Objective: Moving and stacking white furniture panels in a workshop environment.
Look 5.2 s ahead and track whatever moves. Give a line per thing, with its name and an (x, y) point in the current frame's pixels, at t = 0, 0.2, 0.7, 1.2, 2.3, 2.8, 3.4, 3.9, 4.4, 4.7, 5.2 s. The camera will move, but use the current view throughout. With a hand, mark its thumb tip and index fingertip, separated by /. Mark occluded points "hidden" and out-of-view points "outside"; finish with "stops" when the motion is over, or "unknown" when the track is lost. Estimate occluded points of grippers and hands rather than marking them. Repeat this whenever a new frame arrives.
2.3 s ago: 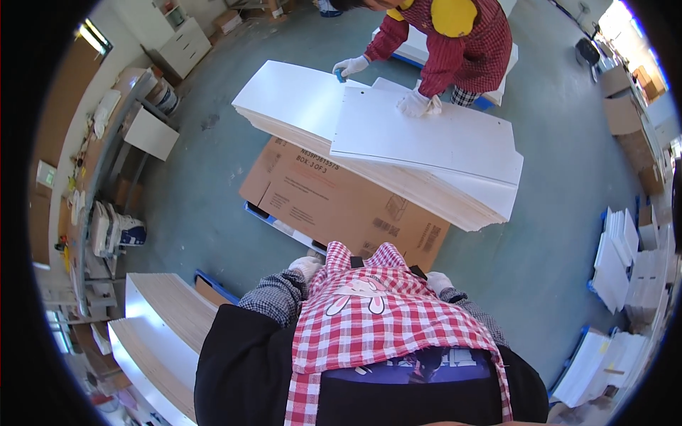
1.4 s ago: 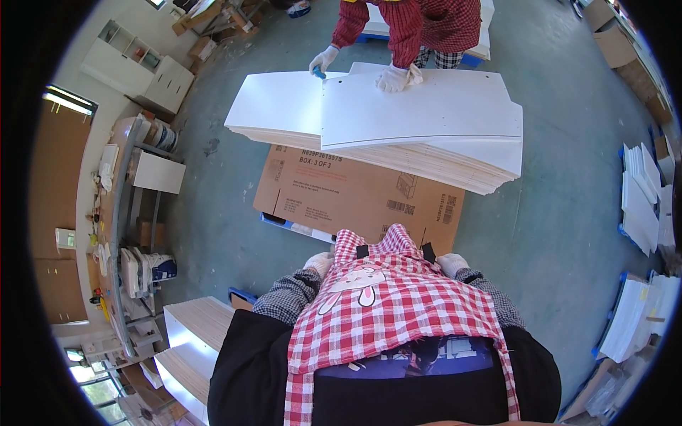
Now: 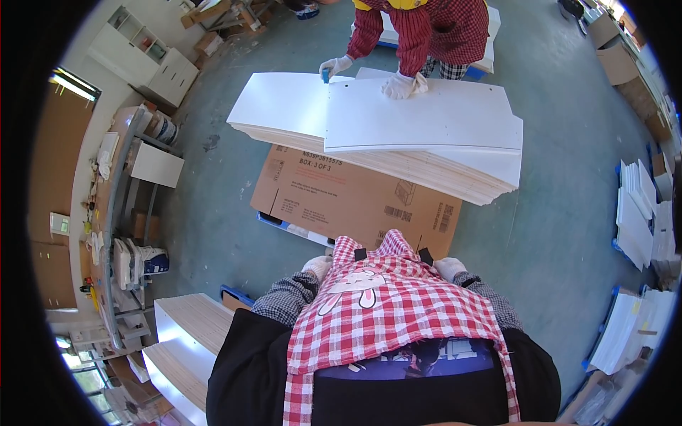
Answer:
white furniture panel with drilled holes: (423, 116) (423, 116) (423, 116) (423, 116) (423, 116) (423, 116) (423, 116) (430, 119) (428, 148) (403, 156) (392, 187)
left hand: (338, 262)/(333, 262) (337, 262)/(333, 262) (338, 263)/(334, 262) (340, 264)/(333, 262) (342, 263)/(339, 262) (340, 226)/(339, 223) (348, 199)/(345, 198) (358, 144)/(360, 139) (349, 194)/(352, 203) (298, 209)/(304, 214) (288, 221)/(286, 238)

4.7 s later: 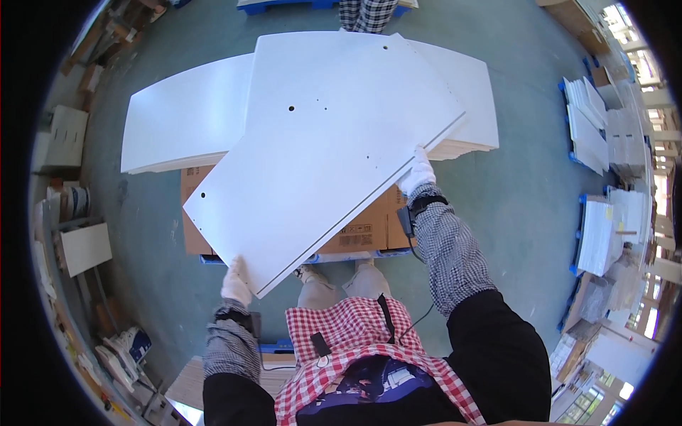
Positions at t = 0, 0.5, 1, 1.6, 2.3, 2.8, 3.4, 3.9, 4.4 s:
white furniture panel with drilled holes: (325, 158) (325, 199) (343, 264) (279, 275) (236, 285) (245, 359) (204, 408) outside (467, 261)
left hand: (234, 256)/(243, 254) (229, 275)/(238, 289) (258, 355)/(268, 359) (210, 379)/(219, 374) (182, 384)/(191, 373) (186, 416)/(194, 406) outside outside (232, 421)/(219, 399)
right hand: (417, 145)/(400, 145) (443, 179)/(425, 171) (475, 221)/(454, 220) (446, 207)/(422, 208) (381, 191)/(360, 192) (417, 345)/(385, 314) (212, 313)/(214, 303) (416, 273)/(380, 271) (509, 198)/(478, 190)

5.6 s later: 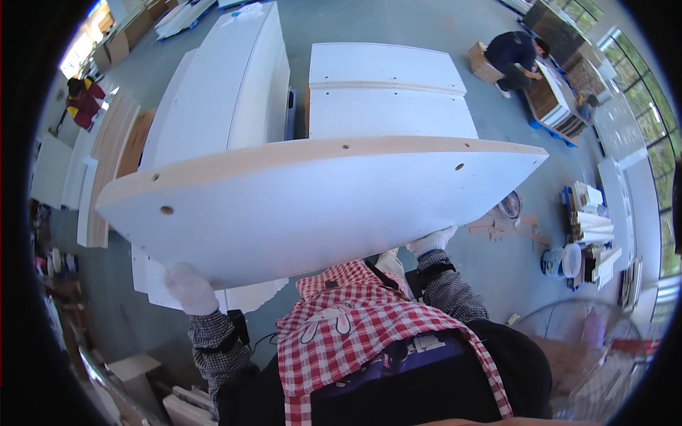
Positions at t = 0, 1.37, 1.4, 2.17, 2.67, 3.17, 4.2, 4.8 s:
white furniture panel with drilled holes: (336, 208) (252, 216) (250, 213) (267, 184) (261, 165) (255, 155) (430, 190) (430, 190)
left hand: (186, 269)/(181, 266) (200, 194)/(213, 207) (200, 191)/(212, 205) (224, 218)/(236, 220) (212, 180)/(222, 175) (217, 166)/(223, 167) (268, 257)/(269, 256) (292, 309)/(288, 304)
right hand: (455, 220)/(432, 206) (457, 190)/(434, 179) (456, 187)/(435, 177) (451, 164)/(433, 163) (452, 152)/(432, 155) (450, 142)/(429, 157) (421, 257)/(419, 261) (430, 232)/(426, 237)

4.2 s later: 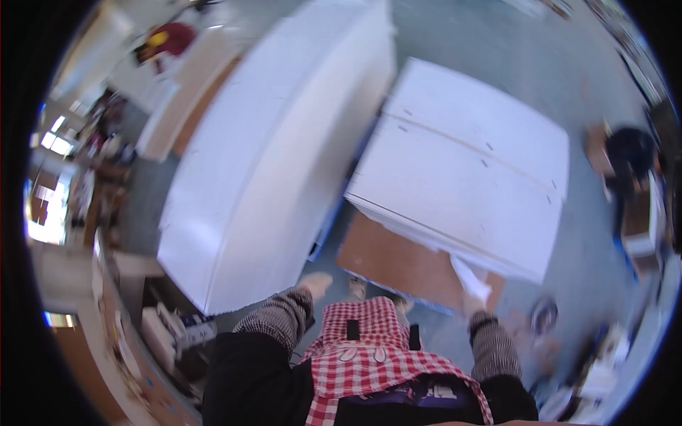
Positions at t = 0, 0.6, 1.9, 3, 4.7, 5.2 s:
left hand: (324, 286)/(324, 285) (339, 337)/(335, 332) (302, 349)/(306, 354) (267, 328)/(267, 332) (248, 227)/(252, 226) (257, 166)/(259, 172)
right hand: (466, 295)/(463, 299) (474, 270)/(471, 276) (293, 307)/(300, 309) (298, 239)/(303, 244) (335, 192)/(336, 198) (362, 181)/(368, 185)

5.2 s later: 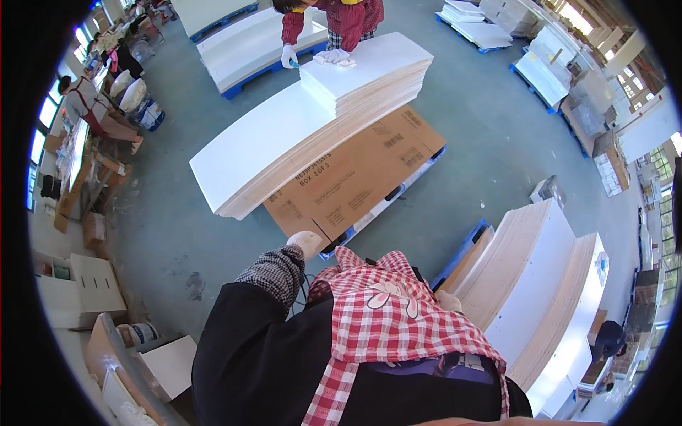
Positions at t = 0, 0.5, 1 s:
left hand: (320, 240)/(316, 243) (291, 274)/(289, 274) (333, 270)/(330, 268)
right hand: (436, 297)/(437, 300) (442, 266)/(438, 273) (440, 254)/(443, 259)

